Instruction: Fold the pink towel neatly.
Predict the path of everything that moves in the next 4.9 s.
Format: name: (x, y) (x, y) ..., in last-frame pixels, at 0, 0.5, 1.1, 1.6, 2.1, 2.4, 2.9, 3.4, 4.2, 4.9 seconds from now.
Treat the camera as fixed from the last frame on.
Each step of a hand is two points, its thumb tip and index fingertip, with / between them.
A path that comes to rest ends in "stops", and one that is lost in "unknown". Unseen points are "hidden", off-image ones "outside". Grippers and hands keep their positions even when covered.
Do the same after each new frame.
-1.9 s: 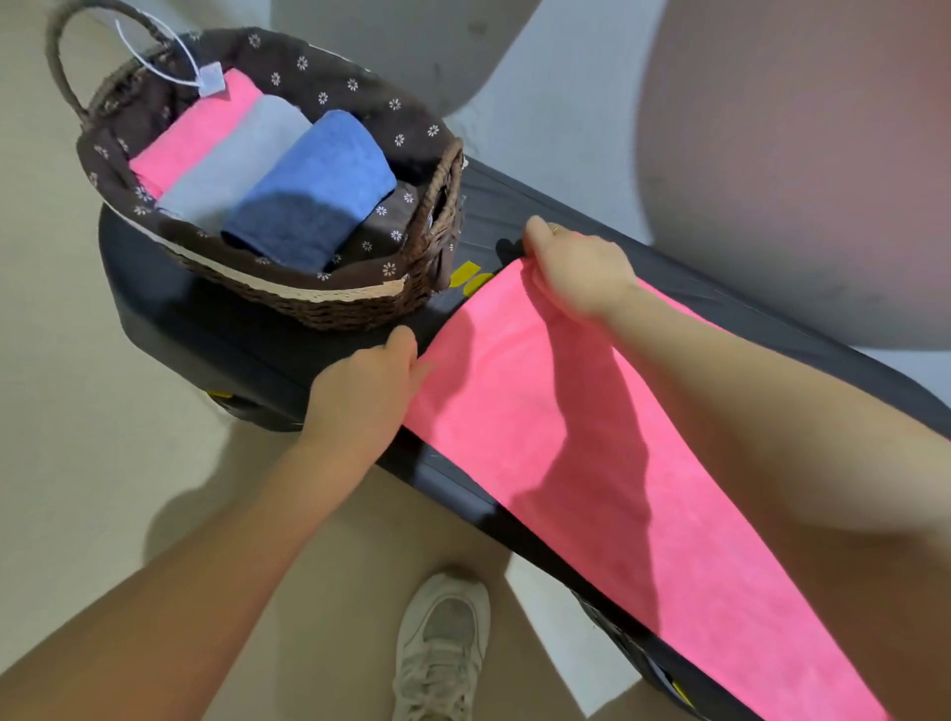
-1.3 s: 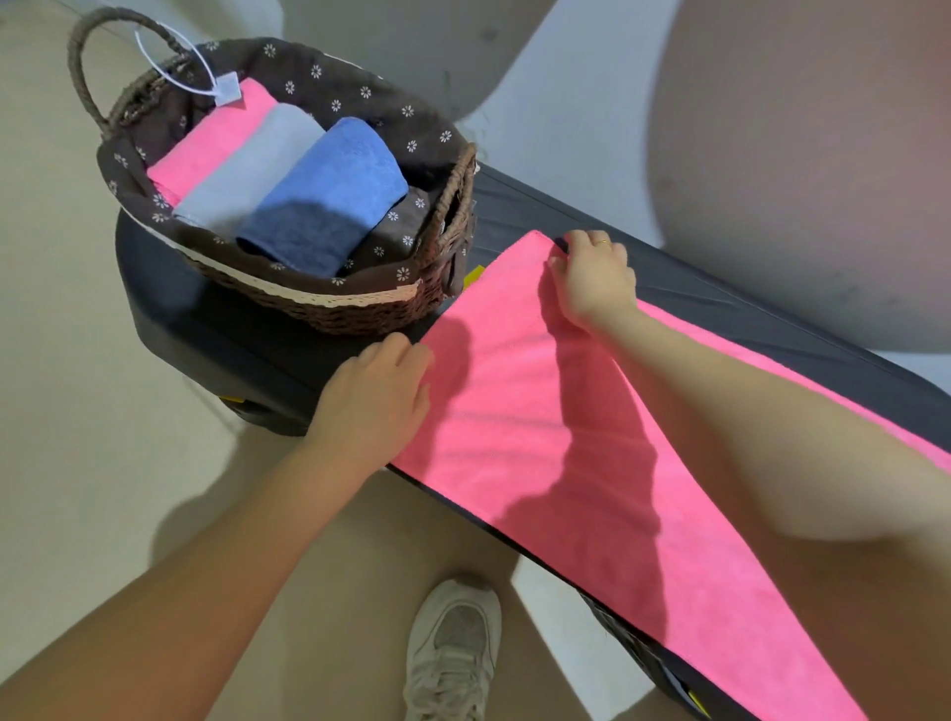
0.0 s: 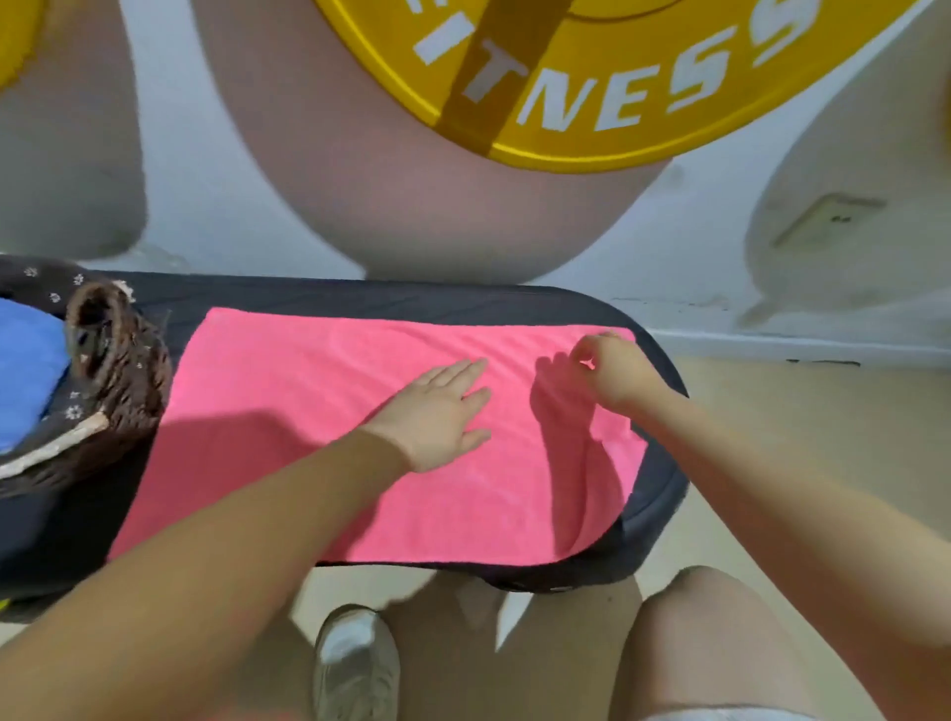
pink towel: (394, 424) (394, 417) (420, 405) (418, 405) (423, 395) (437, 422) (434, 425) (437, 425) (362, 449) (348, 452)
left hand: (491, 420)/(492, 370) (589, 487)/(596, 413) (577, 392)/(571, 342) (566, 392)/(558, 342) (568, 391)/(556, 337) (670, 465)/(691, 452) (677, 472)/(640, 479) (662, 453)/(638, 403) (316, 419)/(308, 446) (221, 454)/(212, 485)
right hand: (570, 357)/(575, 363) (650, 469)/(624, 471) (660, 370)/(646, 370) (653, 331)/(642, 328) (674, 410)/(660, 403) (680, 387)/(661, 386) (638, 381)/(637, 390) (664, 363)/(666, 349) (351, 355)/(346, 360) (276, 324)/(270, 324)

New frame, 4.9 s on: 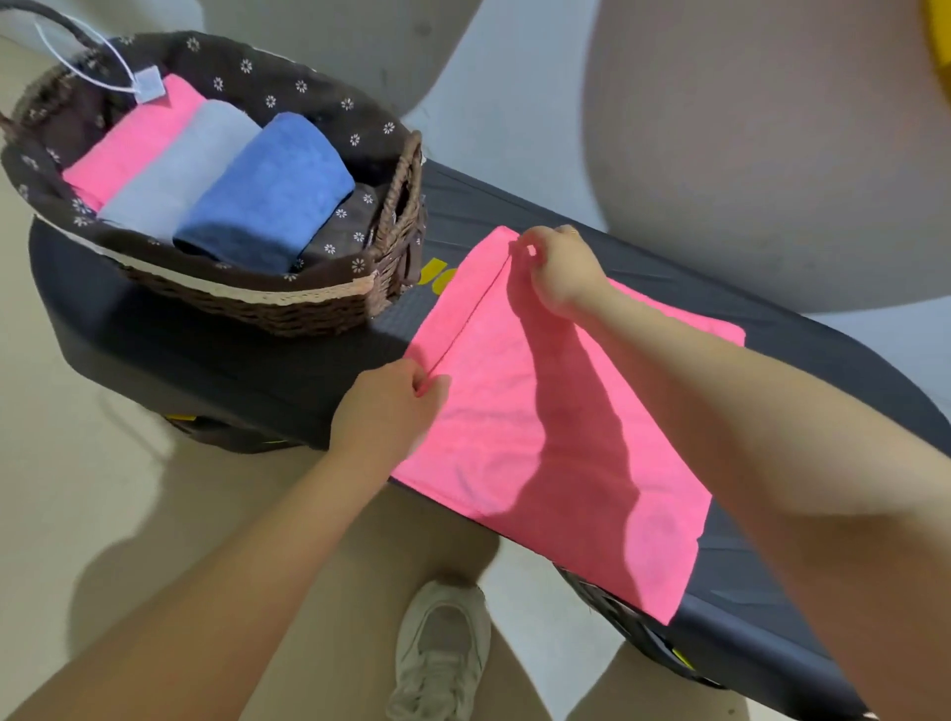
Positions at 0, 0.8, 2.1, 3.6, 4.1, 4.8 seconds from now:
pink towel: (557, 424) (548, 416) (545, 411) (620, 348) (629, 356) (636, 364)
left hand: (438, 369)/(419, 397) (436, 363)/(429, 383) (490, 317)/(507, 297) (471, 326)/(451, 299) (453, 358)/(420, 363) (447, 350)/(451, 360)
right hand: (530, 252)/(515, 251) (540, 237)/(544, 235) (675, 312)/(673, 311) (702, 399)/(702, 404) (706, 499)/(695, 481) (707, 535)/(694, 488)

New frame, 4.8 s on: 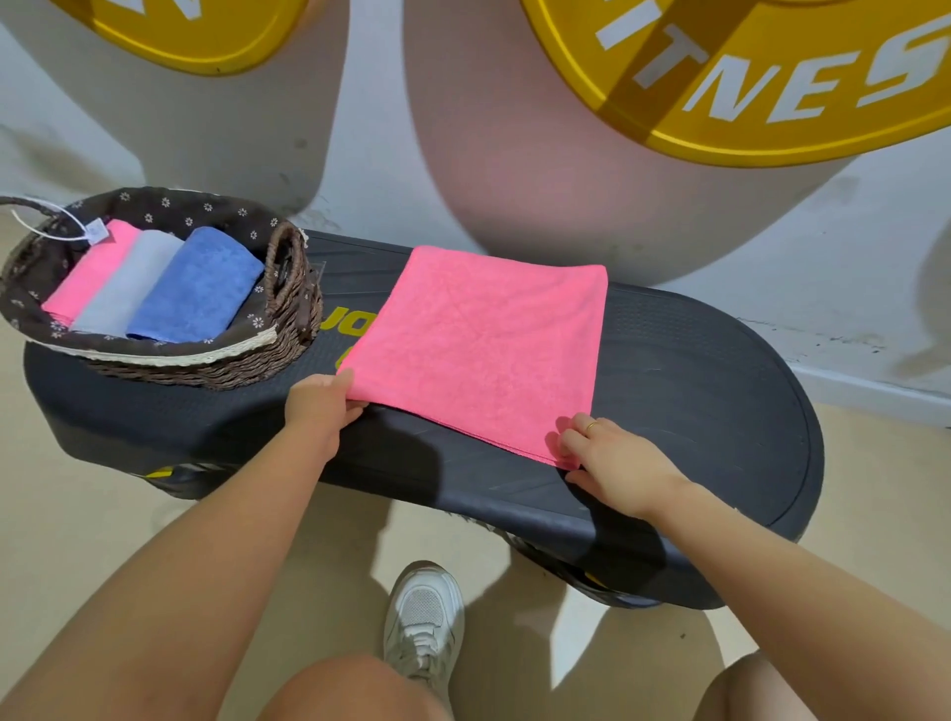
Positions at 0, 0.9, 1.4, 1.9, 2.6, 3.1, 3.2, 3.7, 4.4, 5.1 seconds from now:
pink towel: (487, 349) (499, 370) (499, 345) (506, 338) (513, 341) (507, 330) (508, 330) (600, 366) (550, 369) (560, 370)
left hand: (350, 372)/(349, 378) (370, 401)/(365, 394) (414, 286)/(419, 292) (432, 265)/(413, 287) (491, 374)/(474, 289) (540, 369)/(530, 311) (540, 372)/(530, 316) (648, 427)/(646, 370) (516, 362)/(508, 339) (546, 384)/(563, 358)
right hand: (563, 465)/(556, 433) (599, 428)/(564, 444) (609, 326)/(613, 330) (623, 310)/(629, 328) (568, 352)/(587, 321) (585, 354)/(608, 362) (577, 355)/(597, 371) (707, 367)/(690, 326) (568, 373)/(564, 342) (588, 384)/(607, 353)

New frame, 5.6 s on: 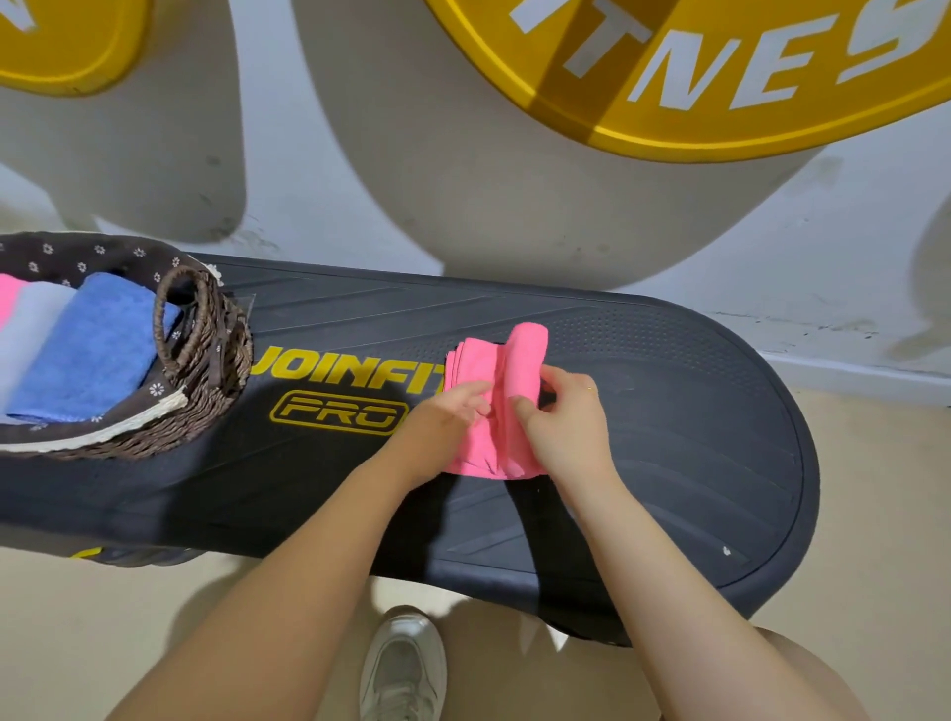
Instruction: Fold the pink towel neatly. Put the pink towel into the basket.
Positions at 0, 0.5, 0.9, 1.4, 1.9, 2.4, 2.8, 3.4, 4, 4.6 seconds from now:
pink towel: (502, 401) (482, 391) (472, 393) (449, 390) (227, 345) (157, 345) (164, 343) (159, 339) (170, 316) (170, 316)
left hand: (482, 412)/(499, 390) (467, 402)/(472, 388) (466, 447)/(455, 376) (428, 440)/(432, 367) (157, 377)/(166, 276) (93, 382)/(67, 320) (121, 387)/(62, 313) (52, 377)/(63, 324) (46, 254)/(65, 182) unknown
right hand: (521, 395)/(525, 375) (502, 404)/(493, 354) (473, 414)/(491, 371) (436, 435)/(464, 380) (228, 338)/(166, 312) (129, 300)/(116, 272) (144, 296)/(153, 274) (116, 390)/(145, 301) (73, 244)/(76, 236) unknown

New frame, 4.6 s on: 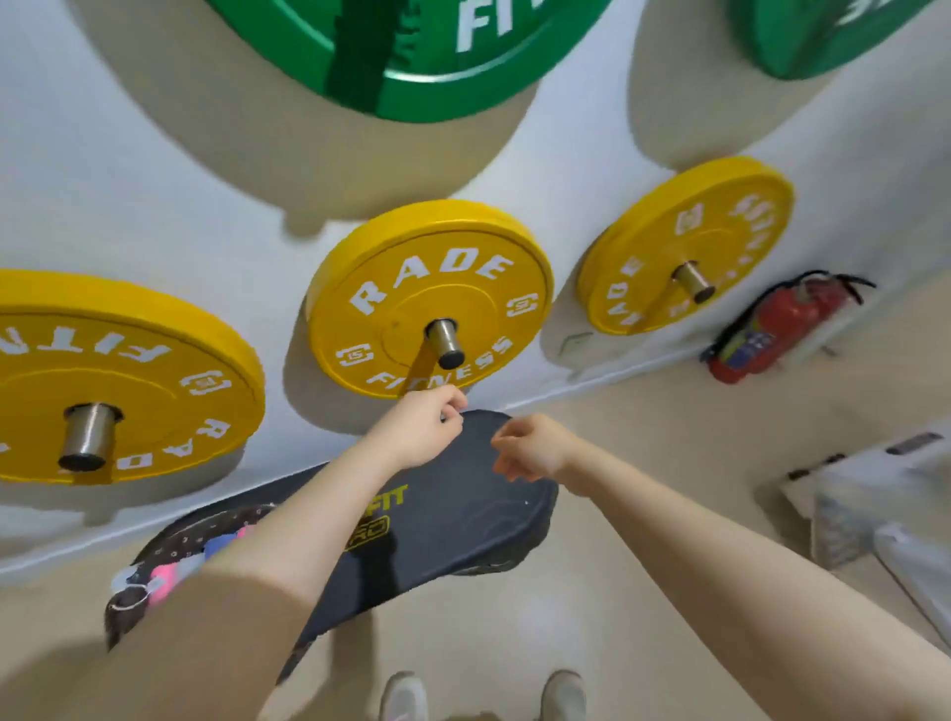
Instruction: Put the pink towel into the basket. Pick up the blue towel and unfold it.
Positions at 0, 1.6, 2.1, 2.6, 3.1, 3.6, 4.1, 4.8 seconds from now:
blue towel: hidden outside outside outside outside outside outside (586, 628)
left hand: (455, 407)/(465, 402) outside outside outside outside outside outside (556, 587)/(565, 598)
right hand: (499, 440)/(494, 448) outside outside outside outside outside outside (605, 504)/(592, 512)

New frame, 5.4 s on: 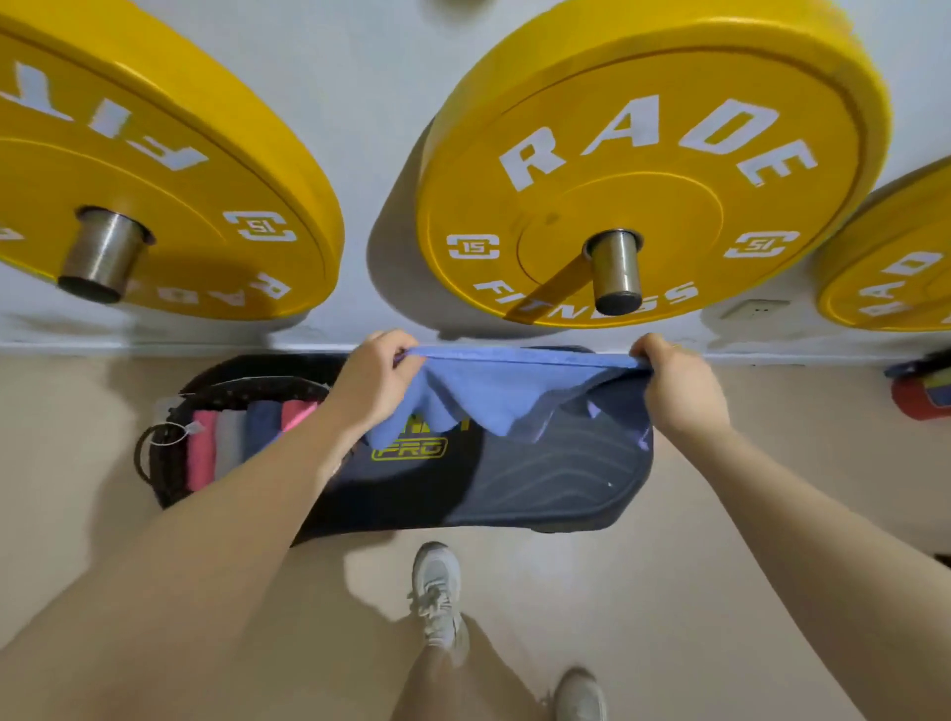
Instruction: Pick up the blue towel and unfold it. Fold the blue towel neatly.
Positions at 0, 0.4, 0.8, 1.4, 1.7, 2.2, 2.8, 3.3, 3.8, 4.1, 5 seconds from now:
blue towel: (513, 389) (506, 356) (509, 412) (517, 470) (514, 484) (484, 489) (461, 489) (449, 482) (470, 480) (481, 467) (513, 459)
left hand: (416, 351)/(413, 361) (431, 373)/(420, 372) (451, 462)/(444, 451) (440, 526)/(437, 510) (416, 490)/(405, 490) (395, 473)/(394, 478) (345, 510)/(351, 514) (324, 531)/(320, 523) (441, 455)/(447, 447) (502, 413)/(511, 406) (557, 407)/(559, 400)
right hand: (665, 375)/(641, 353) (631, 379)/(629, 370) (590, 461)/(573, 459) (579, 507)/(563, 510) (466, 452)/(460, 451) (436, 389)/(443, 388) (400, 385)/(402, 388) (379, 384)/(376, 389) (513, 391)/(503, 382) (625, 408)/(617, 401) (649, 413)/(653, 407)

